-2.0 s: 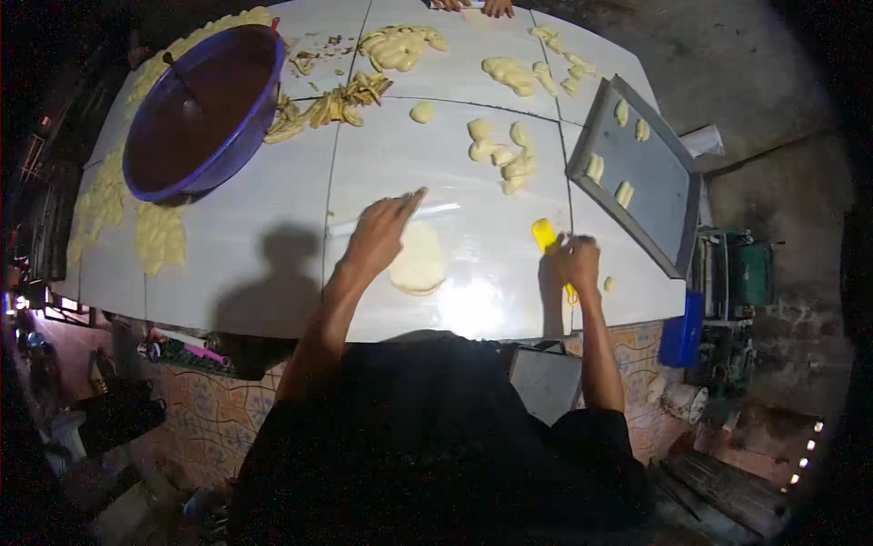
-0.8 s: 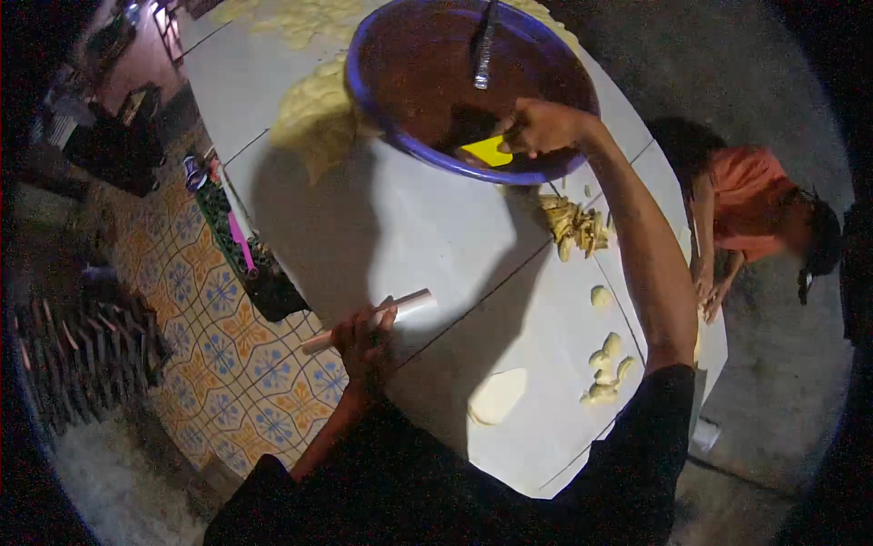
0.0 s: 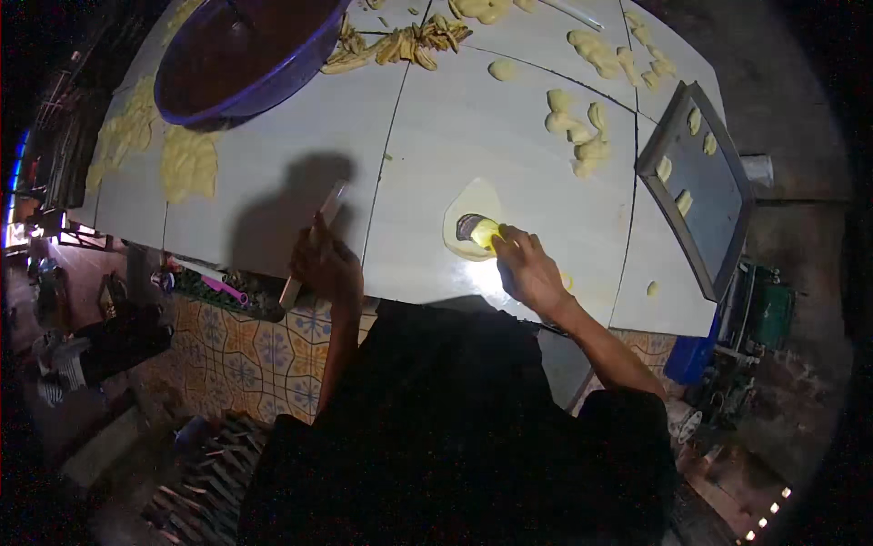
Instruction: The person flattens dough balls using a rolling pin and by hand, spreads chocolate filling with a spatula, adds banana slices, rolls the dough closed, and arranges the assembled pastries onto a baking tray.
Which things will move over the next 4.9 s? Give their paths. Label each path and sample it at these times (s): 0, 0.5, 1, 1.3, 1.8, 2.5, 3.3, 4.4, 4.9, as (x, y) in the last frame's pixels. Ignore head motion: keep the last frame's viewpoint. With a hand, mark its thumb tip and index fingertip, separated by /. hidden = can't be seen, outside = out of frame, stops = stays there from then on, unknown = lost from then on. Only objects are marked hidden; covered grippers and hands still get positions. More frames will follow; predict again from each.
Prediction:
white rolling pin: (314, 243) (314, 241) (311, 250) (314, 242) (312, 238) (340, 190) stops
yellow spatula: (502, 247) (586, 233) (585, 244) stops
pale dough piece: (472, 220) (472, 220) (472, 220) (472, 220) (472, 220) (472, 220) (471, 224) (473, 184) (475, 190)
banana slice: hidden hidden (413, 68) (414, 67) (471, 189) (464, 224) (471, 223) hidden hidden
left hand: (331, 237)/(318, 209) (333, 236)/(316, 213) (341, 246)/(320, 217) (333, 239)/(317, 211) (366, 204)/(347, 177) (424, 222)/(427, 199) (453, 254)/(456, 242) (460, 133)/(434, 103) (458, 199)/(464, 154)
right hand: (504, 264)/(496, 238) (554, 203)/(555, 182) (415, 73)/(417, 67) (407, 65)/(409, 64) (482, 188)/(474, 178) (475, 233)/(466, 227) (479, 262)/(476, 250) (493, 144)/(517, 124) (492, 203)/(486, 184)

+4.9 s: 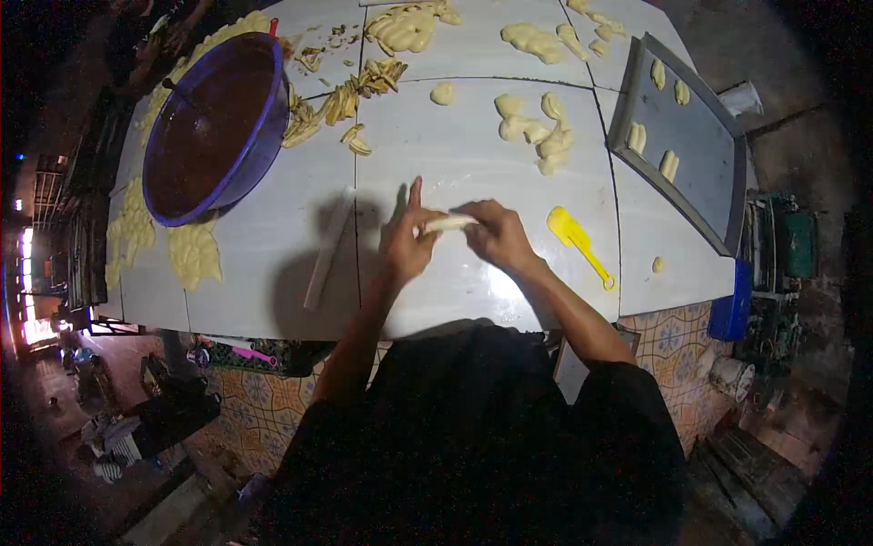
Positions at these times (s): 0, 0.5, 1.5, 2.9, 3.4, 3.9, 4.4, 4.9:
white rolling pin: (329, 251) (329, 251) (329, 251) (434, 207) (435, 193) (322, 298) (322, 305) (314, 311)
yellow spatula: (580, 244) (580, 244) (580, 244) (580, 244) (576, 242) (450, 156) (259, 135) (363, 174)
pale dough piece: (449, 222) (453, 300) stops
pale dough piece: (442, 94) (434, 102) (463, 265) (454, 240) (447, 237) stops
left hand: (440, 233)/(433, 189) (399, 283)/(391, 265) (483, 283)/(462, 223) (420, 162)/(395, 133) (448, 189)/(465, 150) (336, 300)/(320, 270) (335, 302)/(323, 286) (326, 306)/(309, 286)
right hand: (471, 229)/(460, 212) (457, 117)/(461, 97) (471, 259)/(461, 230) (480, 180)/(476, 162) (580, 226)/(586, 216) (478, 166)/(462, 154) (258, 138)/(255, 135) (400, 158)/(370, 169)

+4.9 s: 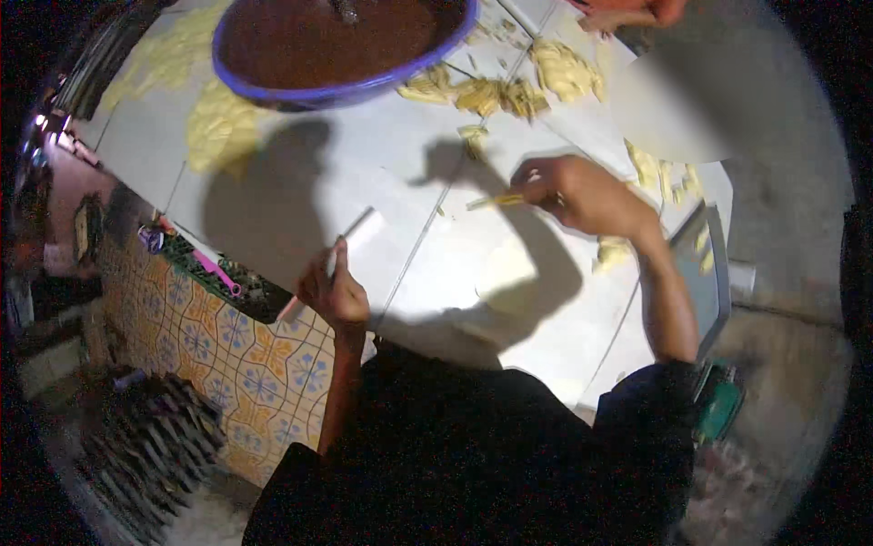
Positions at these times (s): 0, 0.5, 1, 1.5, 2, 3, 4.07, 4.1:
white rolling pin: (330, 265) (354, 225) (375, 238) stops
yellow spatula: (516, 199) (523, 307) (588, 303) hidden hidden (592, 335) stops
banana slice: (475, 141) (475, 141) (475, 141) (474, 146) (495, 156) (508, 280) hidden hidden
left hand: (344, 265)/(342, 238) (373, 231)/(369, 198) (400, 268)/(399, 252) (394, 270)/(391, 255) (395, 267)/(391, 250) (493, 260)/(502, 252) (486, 268)/(503, 255) (488, 272)/(507, 257)
right hand: (541, 203)/(511, 191) (515, 316)/(519, 294) (574, 288)/(579, 272) (476, 152)/(473, 141) (484, 152)/(483, 158) (512, 275)/(510, 261) (515, 283)/(516, 270) (514, 284)/(516, 270)

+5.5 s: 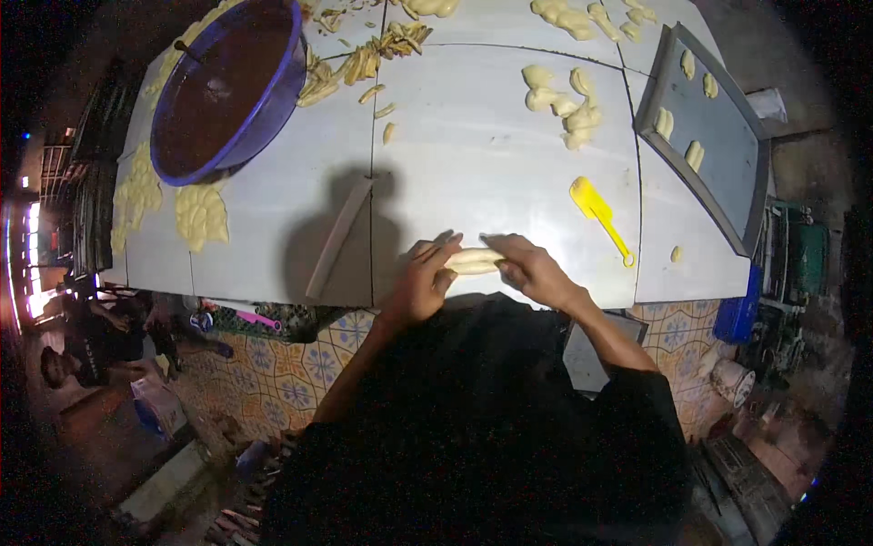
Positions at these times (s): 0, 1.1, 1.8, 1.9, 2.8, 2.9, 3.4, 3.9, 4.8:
white rolling pin: (340, 238) (340, 238) (340, 238) (340, 238) (340, 238) (340, 238) (340, 238) (340, 238) (422, 234)
pale dough piece: (472, 268) (641, 172) (709, 180) stops
pale dough piece: (472, 255) (653, 170) (717, 182) stops
pale dough piece: (537, 100) (537, 100) (537, 100) (537, 100) (537, 100) (537, 100) (510, 133) (468, 226) (463, 226)
left hand: (452, 275)/(456, 231) (401, 258)/(396, 229) (392, 263)/(386, 238) (393, 260)/(389, 236) (392, 261)/(387, 242) (390, 260)/(386, 243) (393, 249)/(386, 229) (453, 227)/(435, 195) (396, 255)/(394, 229)
right hand: (501, 269)/(483, 238) (642, 180)/(639, 171) (583, 275)/(599, 245) (565, 288)/(592, 262) (456, 187)/(467, 145) (450, 198)/(450, 158) (496, 145)/(498, 132) (487, 224)/(489, 197) (504, 244)/(499, 207)

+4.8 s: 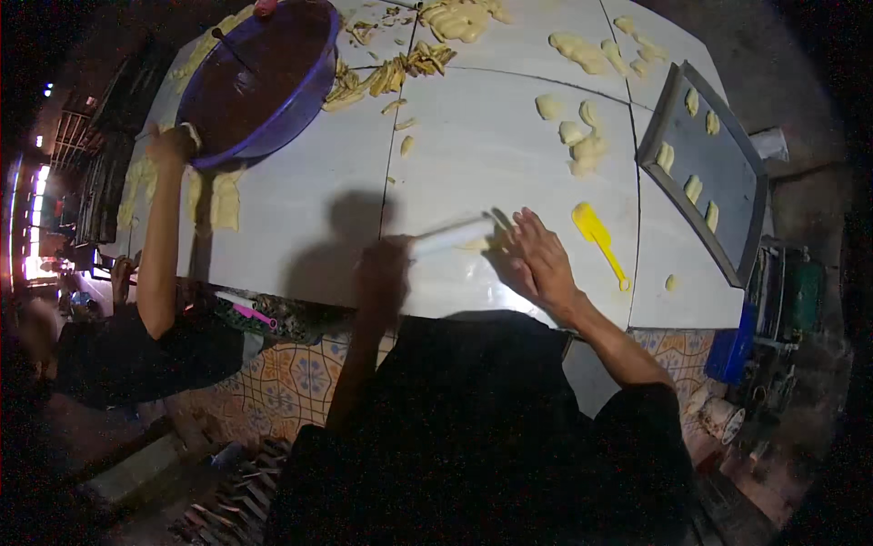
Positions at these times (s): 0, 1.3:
white rolling pin: (430, 244) (442, 180)
left hand: (402, 262)/(403, 236) (436, 193)/(448, 158)
right hand: (508, 258)/(508, 222) (591, 245)/(602, 221)

